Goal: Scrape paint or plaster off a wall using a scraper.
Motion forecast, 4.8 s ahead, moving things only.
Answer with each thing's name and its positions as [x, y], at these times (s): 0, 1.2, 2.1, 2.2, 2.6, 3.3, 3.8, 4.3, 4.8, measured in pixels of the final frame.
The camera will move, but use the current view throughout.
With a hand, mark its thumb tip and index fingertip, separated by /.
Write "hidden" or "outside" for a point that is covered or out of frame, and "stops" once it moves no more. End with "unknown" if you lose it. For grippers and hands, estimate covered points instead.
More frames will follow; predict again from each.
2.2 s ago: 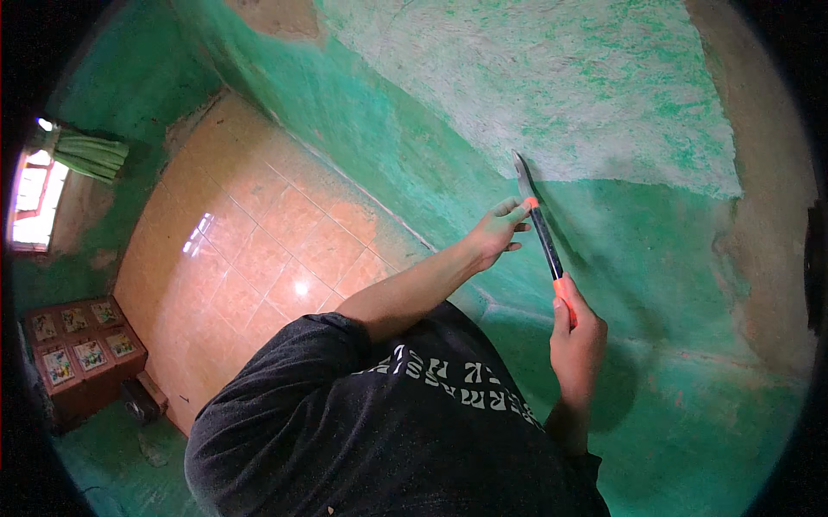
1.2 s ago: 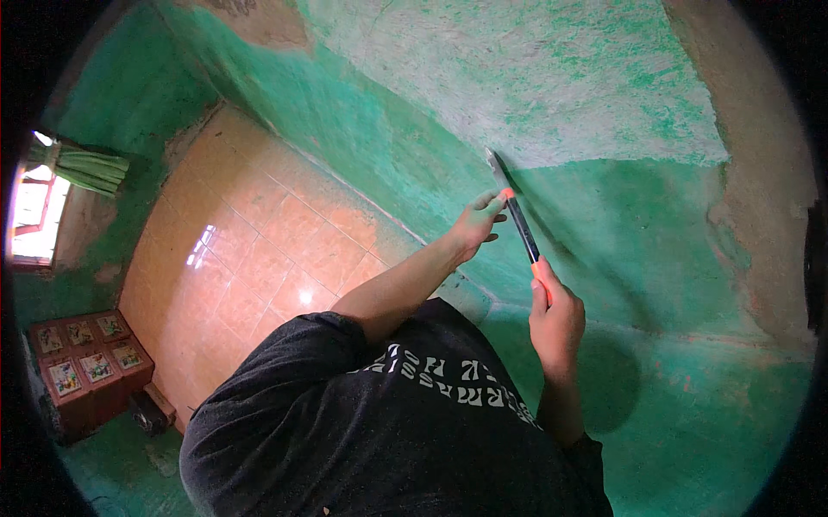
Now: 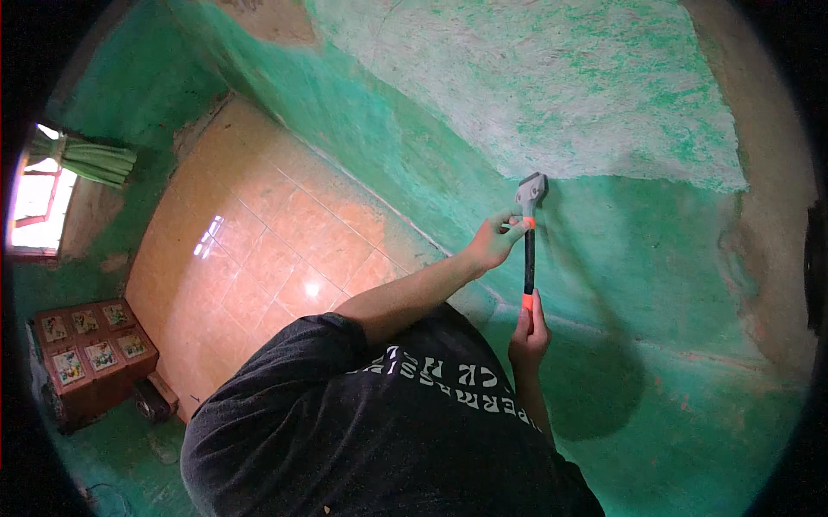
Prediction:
long scraper with orange and black handle: [529, 253] [515, 247] [509, 243] [498, 233] [502, 238] [502, 236] [498, 232] [510, 241] [512, 244]
left hand: [527, 223]/[525, 216] [512, 216]/[512, 214] [505, 214]/[504, 208] [495, 204]/[495, 201] [501, 207]/[503, 208] [501, 208]/[499, 203] [496, 202]/[497, 204] [509, 211]/[510, 210] [500, 225]/[499, 214]
right hand: [525, 310]/[534, 290] [513, 303]/[522, 283] [507, 298]/[519, 277] [498, 291]/[510, 270] [497, 294]/[509, 273] [501, 292]/[513, 270] [496, 287]/[506, 266] [504, 297]/[516, 275] [508, 302]/[520, 279]

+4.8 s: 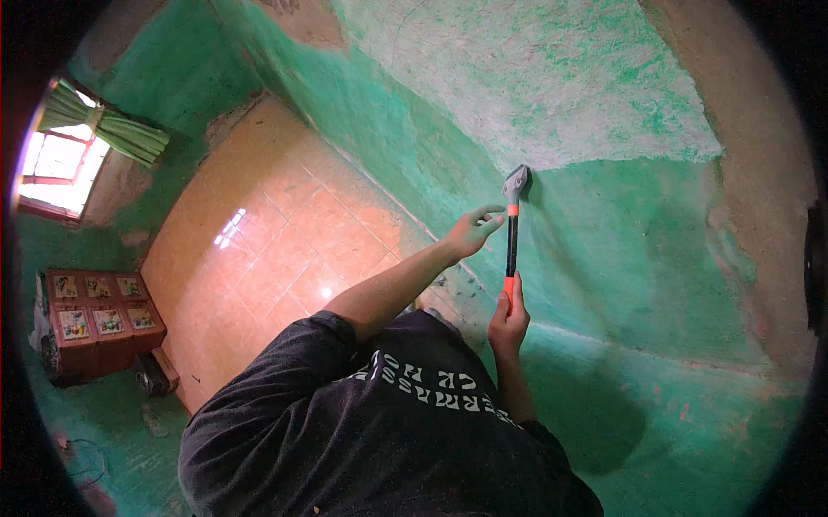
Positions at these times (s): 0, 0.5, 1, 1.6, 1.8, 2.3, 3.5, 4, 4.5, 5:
long scraper with orange and black handle: [512, 239] [499, 228] [500, 233] [495, 228] [498, 231] [502, 237] [493, 225] [497, 234] [498, 231] [491, 225]
left hand: [501, 220]/[502, 212] [421, 205]/[418, 200] [454, 68]/[434, 23] [457, 78]/[442, 31] [457, 78]/[442, 31] [455, 79]/[441, 32] [455, 79]/[445, 34] [454, 79]/[445, 36] [450, 78]/[442, 35] [468, 199]/[469, 197]
right hand: [505, 295]/[518, 274] [490, 282]/[504, 263] [488, 286]/[503, 267] [483, 280]/[498, 262] [488, 281]/[504, 264] [488, 286]/[504, 269] [482, 276]/[498, 259] stops

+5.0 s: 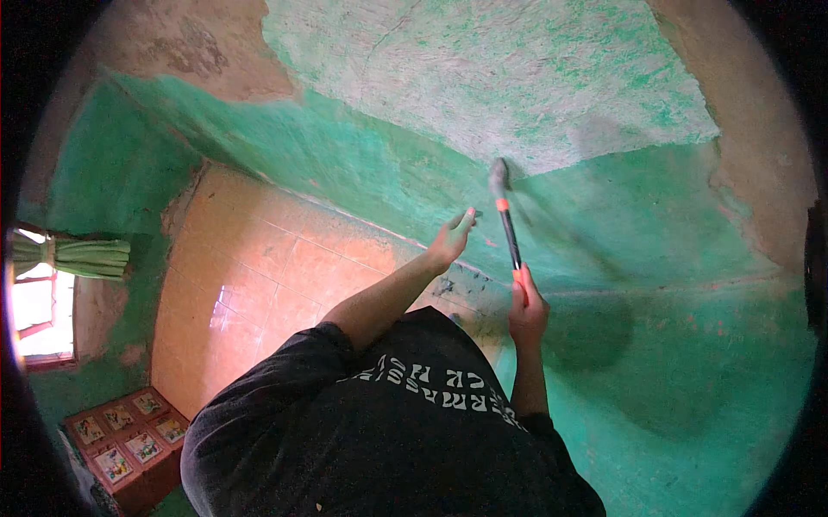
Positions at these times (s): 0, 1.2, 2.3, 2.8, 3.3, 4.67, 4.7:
long scraper with orange and black handle: [508, 233] [507, 231] [504, 229] [489, 224] stops
left hand: [475, 213]/[470, 209] [501, 211]/[504, 216] [503, 210]/[508, 208] [494, 211]/[494, 212] [488, 199]/[490, 197] [480, 199]/[483, 203] [481, 199]/[483, 203]
right hand: [519, 285]/[525, 265] [514, 279]/[520, 260] [509, 277]/[520, 256] [497, 276]/[505, 258] [500, 270]/[509, 249] [489, 271]/[497, 252] [490, 271]/[498, 252]

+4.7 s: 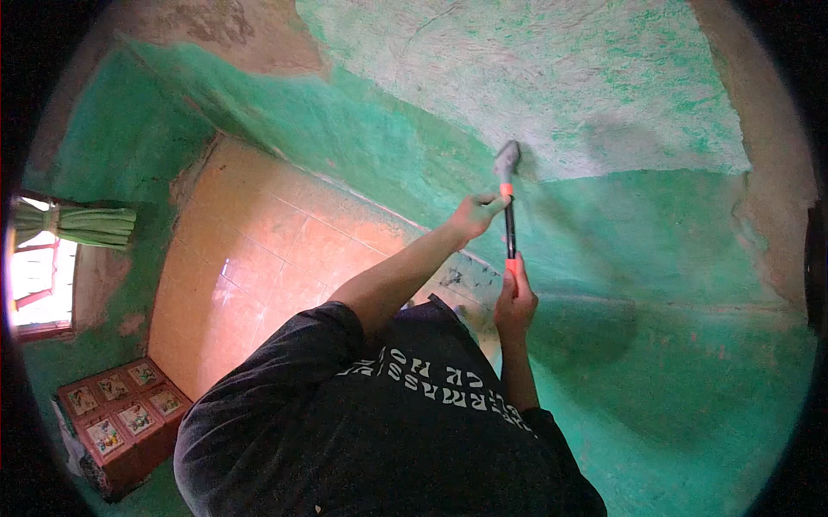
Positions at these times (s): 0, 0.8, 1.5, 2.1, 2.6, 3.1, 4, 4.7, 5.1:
long scraper with orange and black handle: [510, 220] [505, 217] [510, 216] [510, 218] [499, 209] [494, 208] [498, 206] [461, 179] [454, 176]
left hand: [509, 199]/[509, 203] [505, 195]/[506, 195] [509, 197]/[507, 196] [507, 197]/[505, 195] [498, 189]/[497, 188] [493, 189]/[492, 191] [494, 186]/[495, 190] [456, 157]/[461, 167] [449, 156]/[456, 161]
right hand: [510, 272]/[520, 254] [507, 272]/[520, 247] [514, 272]/[520, 248] [514, 273]/[519, 250] [510, 268]/[516, 243] [508, 263]/[513, 239] [508, 263]/[514, 239] [474, 235]/[479, 210] [466, 231]/[474, 206]

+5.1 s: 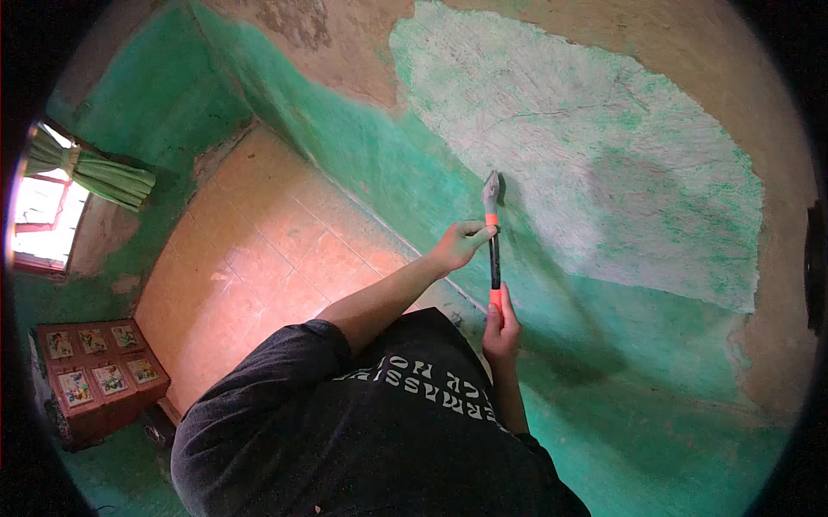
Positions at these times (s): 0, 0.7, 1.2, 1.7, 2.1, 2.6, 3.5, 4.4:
long scraper with orange and black handle: [494, 249] [490, 248] [483, 241] [490, 253] [480, 243] [472, 235] [481, 242] [481, 239]
left hand: [494, 229]/[497, 232] [490, 228]/[489, 241] [481, 222]/[484, 231] [490, 233]/[489, 242] [482, 223]/[481, 236] [473, 213]/[476, 223] stops
right hand: [494, 305]/[506, 282] [489, 302]/[500, 280] [483, 298]/[496, 277] [487, 305]/[499, 284] [477, 297]/[491, 275] [469, 291]/[480, 272] [483, 295]/[492, 279] [481, 290]/[491, 273]

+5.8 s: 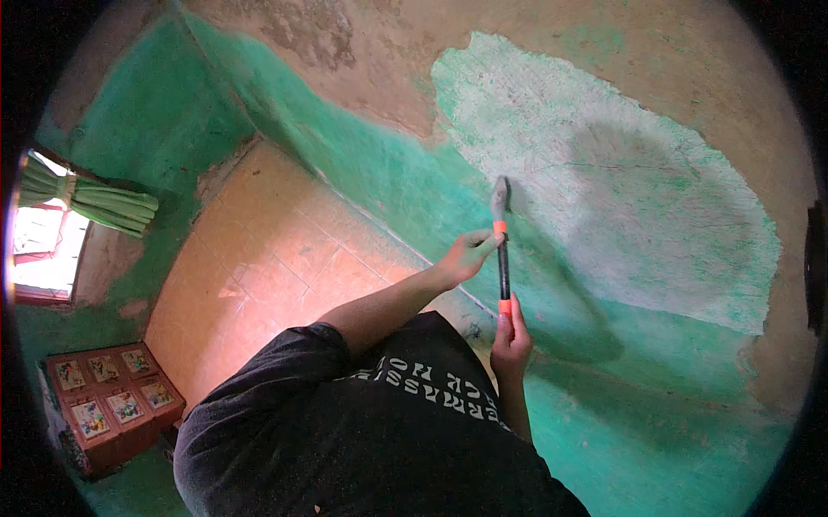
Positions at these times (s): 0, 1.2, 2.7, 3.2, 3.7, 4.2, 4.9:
long scraper with orange and black handle: [502, 258] [496, 251] [523, 278] [524, 284] [518, 283] [517, 287] [522, 280]
left hand: [501, 236]/[504, 247] [492, 226]/[494, 242] [524, 256]/[522, 263] [523, 264]/[520, 270] [522, 262]/[521, 271] [522, 266]/[522, 274] [520, 258]/[520, 265]
right hand: [505, 317]/[515, 295] [495, 310]/[506, 290] [526, 328]/[534, 306] [523, 335]/[531, 315] [514, 335]/[524, 317] [515, 336]/[524, 317] [520, 332]/[528, 312]

